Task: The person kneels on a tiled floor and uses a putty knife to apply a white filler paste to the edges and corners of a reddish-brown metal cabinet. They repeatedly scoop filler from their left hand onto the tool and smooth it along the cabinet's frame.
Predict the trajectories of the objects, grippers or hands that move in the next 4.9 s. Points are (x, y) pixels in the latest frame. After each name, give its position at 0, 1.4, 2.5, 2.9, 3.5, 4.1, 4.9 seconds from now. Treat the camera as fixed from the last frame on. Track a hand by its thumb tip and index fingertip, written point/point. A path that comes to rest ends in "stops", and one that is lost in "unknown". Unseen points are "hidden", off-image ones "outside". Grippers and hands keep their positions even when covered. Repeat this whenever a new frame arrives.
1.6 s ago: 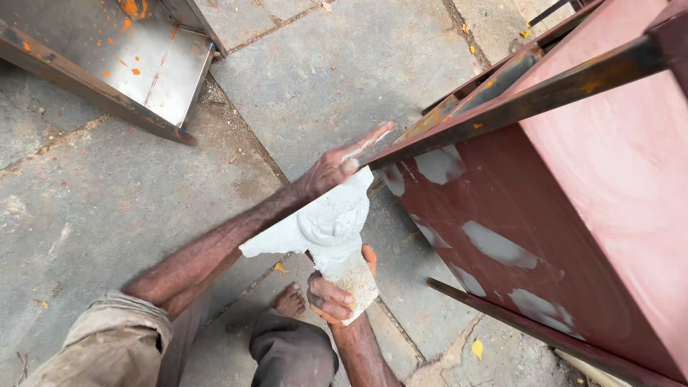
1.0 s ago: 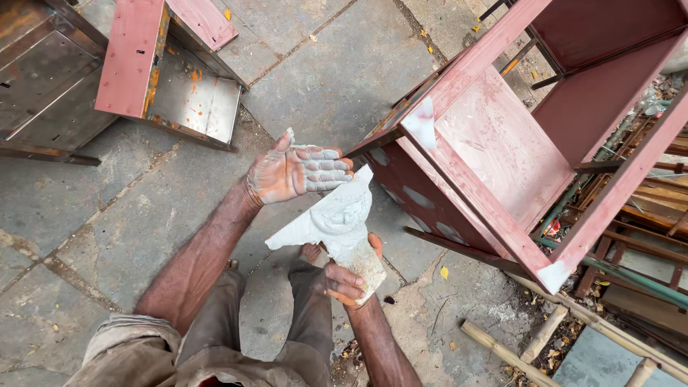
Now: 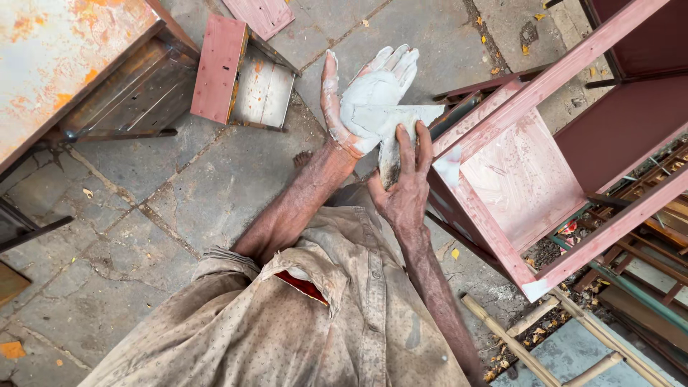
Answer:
wide putty knife coated in white filler: (391, 129) outside (502, 13) (452, 26) (423, 63) (420, 68) (428, 52)
left hand: (325, 57)/(391, 49) outside outside/(472, 37) outside/(481, 33) (469, 40)/(451, 69) (485, 43)/(464, 70) (457, 76)/(437, 101)
right hand: (376, 173)/(402, 129) outside outside/(505, 21) (431, 19)/(456, 31) (413, 61)/(429, 64) (403, 69)/(423, 65) (420, 56)/(430, 58)

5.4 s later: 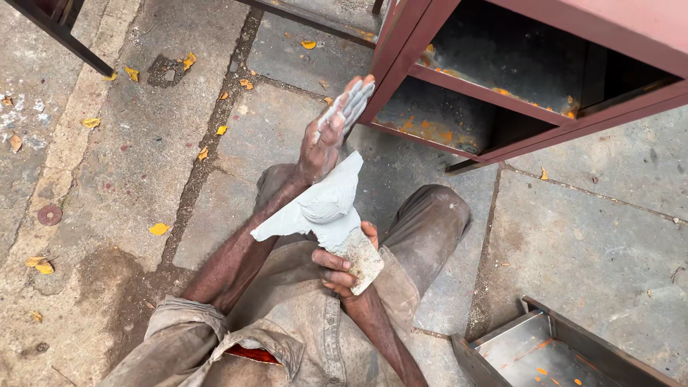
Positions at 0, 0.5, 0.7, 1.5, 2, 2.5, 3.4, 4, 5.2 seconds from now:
wide putty knife coated in white filler: (332, 220) (356, 214) (378, 196) (378, 191) (427, 194) (474, 42) (502, 53) (481, 37) (497, 41)
left hand: (331, 122)/(352, 82) (309, 103)/(369, 123) (293, 95)/(345, 111) (332, 111)/(356, 118) (304, 116)/(341, 131) (296, 158)/(328, 169) (297, 169)/(328, 178) (297, 170)/(328, 178) (302, 178)/(330, 187)
right hand: (369, 226)/(328, 234) (392, 220)/(351, 213) (412, 222)/(369, 202) (371, 226)/(385, 181) (454, 217)/(426, 195) (428, 81)/(475, 61) (451, 86)/(500, 73) (429, 73)/(477, 57) (444, 72)/(492, 56)

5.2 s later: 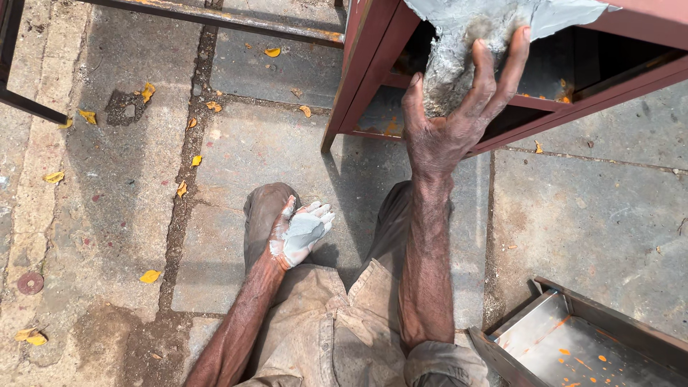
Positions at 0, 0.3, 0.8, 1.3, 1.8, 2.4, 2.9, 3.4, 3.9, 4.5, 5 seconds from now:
wide putty knife coated in white filler: (475, 32) (463, 36) (415, 199) (454, 160) (442, 76) (423, 209) (387, 229) (540, 66) (537, 76) (550, 44) (560, 89)
left hand: (289, 198)/(321, 201) (291, 197)/(322, 200) (295, 156)/(351, 145) (258, 141)/(314, 114) (254, 181)/(295, 165) (252, 152)/(326, 133) (322, 118)/(366, 130) (289, 176)/(322, 183) (296, 182)/(325, 188) (294, 187)/(325, 195) (301, 188)/(331, 195)
right hand: (420, 73)/(473, 52) (413, 83)/(458, 62) (415, 234)/(407, 193) (446, 204)/(468, 153) (462, 150)/(443, 79) (441, 233)/(420, 209) (393, 251)/(378, 222) (482, 101)/(551, 82) (478, 118)/(538, 94) (488, 96)/(559, 67) (504, 121)/(568, 105)

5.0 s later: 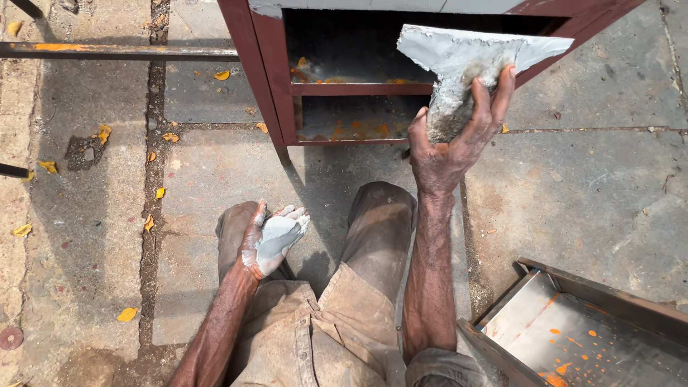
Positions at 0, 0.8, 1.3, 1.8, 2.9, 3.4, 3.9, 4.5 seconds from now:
wide putty knife coated in white filler: (469, 69) (441, 27) (499, 75) (512, 42) (502, 44) (500, 39) (438, 188) (357, 197)
left hand: (259, 204)/(293, 206) (257, 212)/(289, 213) (265, 208)/(298, 213) (264, 211)/(295, 215) (270, 214)/(301, 220) (270, 215)/(298, 222) (289, 150)/(347, 138) (178, 158)/(250, 119)
right hand: (428, 108)/(476, 84) (402, 84)/(447, 53) (455, 112)/(509, 93) (466, 74)/(525, 62) (462, 90)/(519, 57) (455, 78)/(515, 51) (465, 226)/(435, 197) (358, 236)/(368, 185)

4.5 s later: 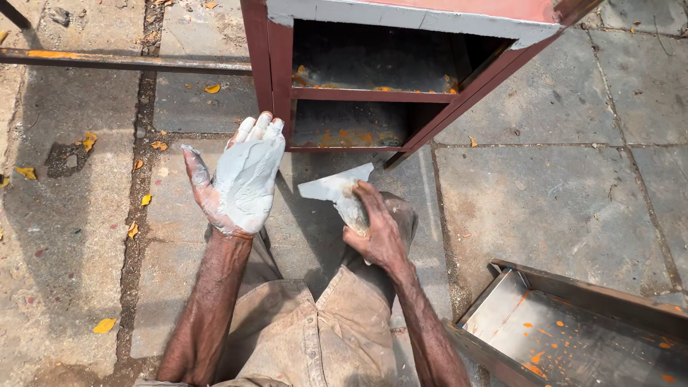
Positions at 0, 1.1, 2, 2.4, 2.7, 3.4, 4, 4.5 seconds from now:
wide putty knife coated in white filler: (346, 196) (475, 144) (277, 87) (353, 71) (497, 79) (345, 199) (296, 241) (319, 219)
left hand: (184, 151)/(250, 120) (273, 165)/(322, 151) (143, 220)/(204, 191) (145, 223)/(204, 197) (165, 213)/(219, 193) (276, 151)/(324, 155) (243, 164)/(276, 131) (201, 150)/(257, 147)
right hand: (348, 233)/(356, 185) (460, 192)/(458, 155) (243, 117)/(294, 81) (320, 99)/(359, 75) (471, 97)/(504, 80) (360, 215)/(342, 193) (328, 236)/(286, 242) (353, 232)/(312, 217)

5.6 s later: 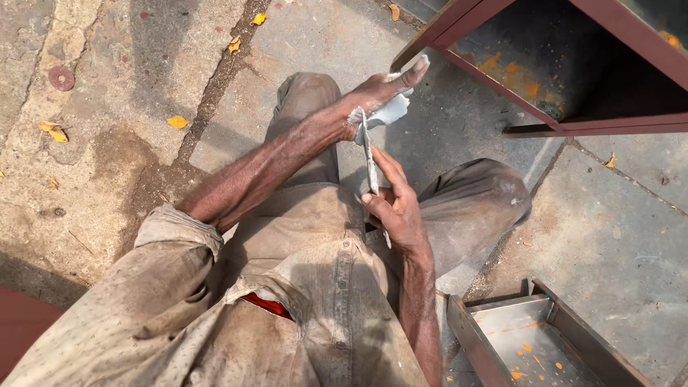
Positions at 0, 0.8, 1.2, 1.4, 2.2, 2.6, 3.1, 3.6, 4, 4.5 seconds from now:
wide putty knife coated in white filler: (370, 167) (585, 183) (534, 48) (538, 32) (551, 54) (533, 63) (549, 26) (544, 47) (549, 20) (546, 50)
left hand: (403, 67)/(402, 91) (342, 43)/(375, 69) (326, 54)/(365, 69) (321, 63)/(357, 77) (327, 76)/(359, 92) (332, 81)/(363, 97) (334, 83)/(365, 98) (342, 86)/(371, 102) (343, 89)/(371, 105) (349, 92)/(375, 107)
right hand: (370, 201)/(380, 152) (575, 219)/(597, 177) (478, 68)/(533, 65) (480, 53)/(534, 54) (496, 71)/(548, 77) (482, 75)/(532, 76) (487, 45)/(542, 46) (484, 66)/(534, 69) (492, 41)/(546, 46) (490, 71)/(543, 72)

